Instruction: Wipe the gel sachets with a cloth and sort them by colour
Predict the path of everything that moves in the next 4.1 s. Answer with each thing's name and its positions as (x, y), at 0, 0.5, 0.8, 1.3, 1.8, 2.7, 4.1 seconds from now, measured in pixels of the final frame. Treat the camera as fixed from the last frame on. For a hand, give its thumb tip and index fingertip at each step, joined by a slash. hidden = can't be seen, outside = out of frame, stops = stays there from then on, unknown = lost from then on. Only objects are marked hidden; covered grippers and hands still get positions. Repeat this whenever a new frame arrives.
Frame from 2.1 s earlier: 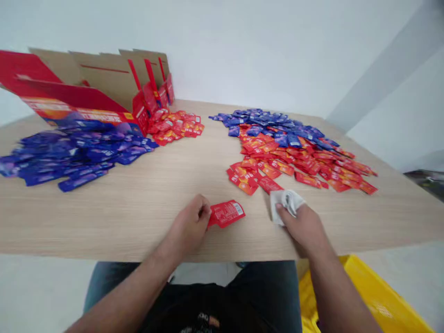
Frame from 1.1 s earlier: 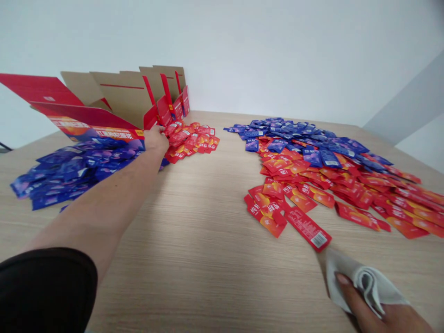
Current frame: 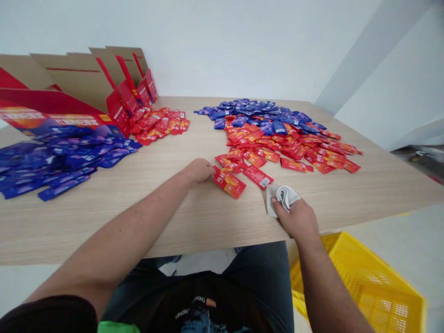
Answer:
white folded cloth: (281, 199) (267, 208) (212, 209) (208, 213) (208, 208) (269, 219) (239, 208)
red gel sachet: (230, 183) (218, 218) (200, 217) (196, 210) (196, 213) (207, 210) (217, 216)
left hand: (215, 174)/(214, 177) (198, 200)/(197, 206) (199, 203)/(198, 209) (195, 201)/(195, 207) (196, 202)/(194, 208) (188, 197)/(191, 194) (206, 216)/(204, 217)
right hand: (274, 198)/(276, 197) (257, 206)/(260, 202) (211, 213)/(216, 205) (210, 218)/(215, 210) (207, 212)/(212, 204) (258, 218)/(264, 222) (236, 211)/(240, 205)

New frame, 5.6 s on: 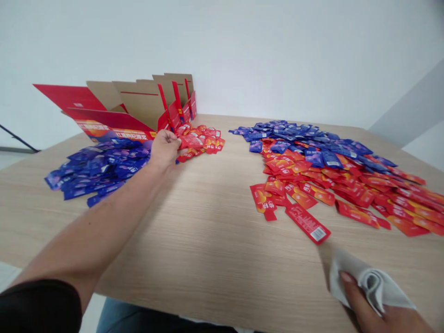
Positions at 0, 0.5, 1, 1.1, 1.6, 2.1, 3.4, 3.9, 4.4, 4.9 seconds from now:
white folded cloth: (366, 287) (365, 286) (363, 285) (360, 283) (353, 273) (354, 273) (296, 243) (291, 246) (333, 262) (314, 273)
red gel sachet: (183, 141) (181, 132) hidden hidden hidden hidden hidden hidden hidden hidden
red gel sachet: (262, 199) (262, 199) (262, 199) (262, 199) (265, 196) (259, 194) (269, 263) (264, 261) (273, 250) (274, 264)
left hand: (182, 141)/(174, 137) (174, 135)/(172, 131) (185, 142)/(184, 140) (202, 156)/(201, 154) (278, 225)/(274, 203) (257, 207)/(253, 207) (244, 255)/(243, 262) (242, 256)/(242, 263) (244, 256)/(242, 256) (249, 265)/(252, 264)

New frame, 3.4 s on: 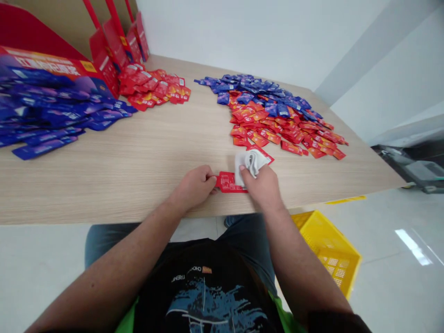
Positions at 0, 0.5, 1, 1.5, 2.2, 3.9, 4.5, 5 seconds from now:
white folded cloth: (250, 166) (246, 168) (271, 173) (259, 181) (238, 175) (285, 185) (281, 181) (281, 181)
red gel sachet: (231, 182) (228, 181) (234, 171) (234, 180) (228, 181) (137, 76) hidden hidden
left hand: (212, 179)/(212, 183) (212, 180)/(211, 184) (212, 177)/(211, 180) (216, 183)/(219, 184) (220, 182)/(221, 182) (155, 96)/(150, 90) (232, 134)/(234, 133) (232, 132)/(228, 135)
right hand: (240, 169)/(245, 168) (239, 172)/(244, 169) (265, 174)/(268, 169) (250, 181)/(252, 176) (239, 176)/(243, 173) (274, 182)/(277, 186) (275, 179)/(277, 179) (275, 179)/(277, 179)

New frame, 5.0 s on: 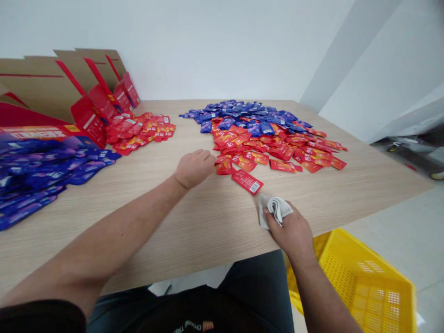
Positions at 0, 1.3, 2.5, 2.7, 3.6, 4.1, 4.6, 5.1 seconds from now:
white folded cloth: (274, 211) (276, 208) (274, 205) (223, 212) (253, 200) (254, 203) (257, 204) (271, 217)
red gel sachet: (223, 167) (200, 228) (209, 216) (206, 223) (217, 222) (218, 223) (212, 219) (210, 225)
left hand: (212, 164)/(209, 166) (194, 205)/(195, 198) (186, 215)/(186, 217) (191, 219)/(194, 223) (191, 219)/(195, 222) (192, 220)/(195, 222) (188, 216)/(190, 217) (186, 222)/(189, 216)
right hand: (267, 209)/(271, 208) (267, 208)/(272, 205) (264, 207)/(269, 199) (216, 217)/(223, 206) (243, 204)/(252, 199) (242, 207)/(250, 200) (250, 209)/(258, 202) (258, 216)/(262, 215)

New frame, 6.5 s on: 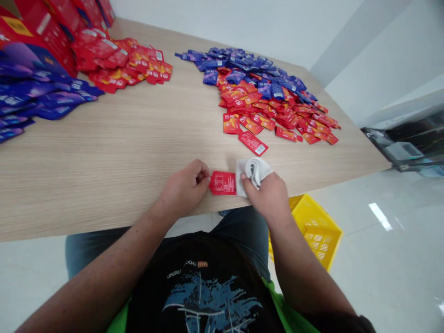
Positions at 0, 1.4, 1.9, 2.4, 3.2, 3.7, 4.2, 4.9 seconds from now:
white folded cloth: (252, 174) hidden hidden (281, 173) (282, 170) (257, 145) (260, 166) (232, 148)
red gel sachet: (224, 183) (91, 36) (91, 38) hidden hidden hidden hidden hidden
red gel sachet: (253, 142) (253, 142) (253, 142) (253, 142) (253, 142) (247, 140) (247, 155) (212, 147)
left hand: (206, 180)/(207, 179) (65, 14)/(58, 4) (115, 63)/(104, 52) (173, 111)/(170, 100) (183, 129)/(185, 125) (178, 130)/(181, 126) (183, 134)/(187, 132) (199, 148)/(196, 150)

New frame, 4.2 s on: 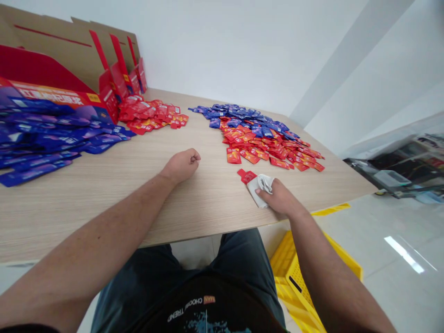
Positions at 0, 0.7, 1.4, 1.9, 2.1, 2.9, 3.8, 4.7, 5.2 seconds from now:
white folded cloth: (261, 189) (236, 173) (214, 166) (223, 160) (213, 166) (214, 166) (237, 148) (217, 163) (212, 167)
red gel sachet: (249, 179) (220, 172) (202, 171) (212, 169) (205, 172) (206, 169) (215, 159) (208, 168) (203, 171)
left hand: (195, 163)/(199, 162) (208, 174)/(205, 175) (205, 168)/(199, 165) (205, 170)/(198, 168) (206, 170)/(198, 168) (205, 169)/(197, 166) (201, 160)/(201, 162) (204, 171)/(203, 167) (203, 171)/(200, 167)
right hand: (257, 189)/(260, 187) (233, 177)/(232, 170) (212, 166)/(212, 163) (219, 162)/(222, 161) (215, 163)/(216, 161) (215, 165)/(218, 163) (231, 147)/(231, 143) (212, 165)/(212, 163) (212, 165)/(214, 165)

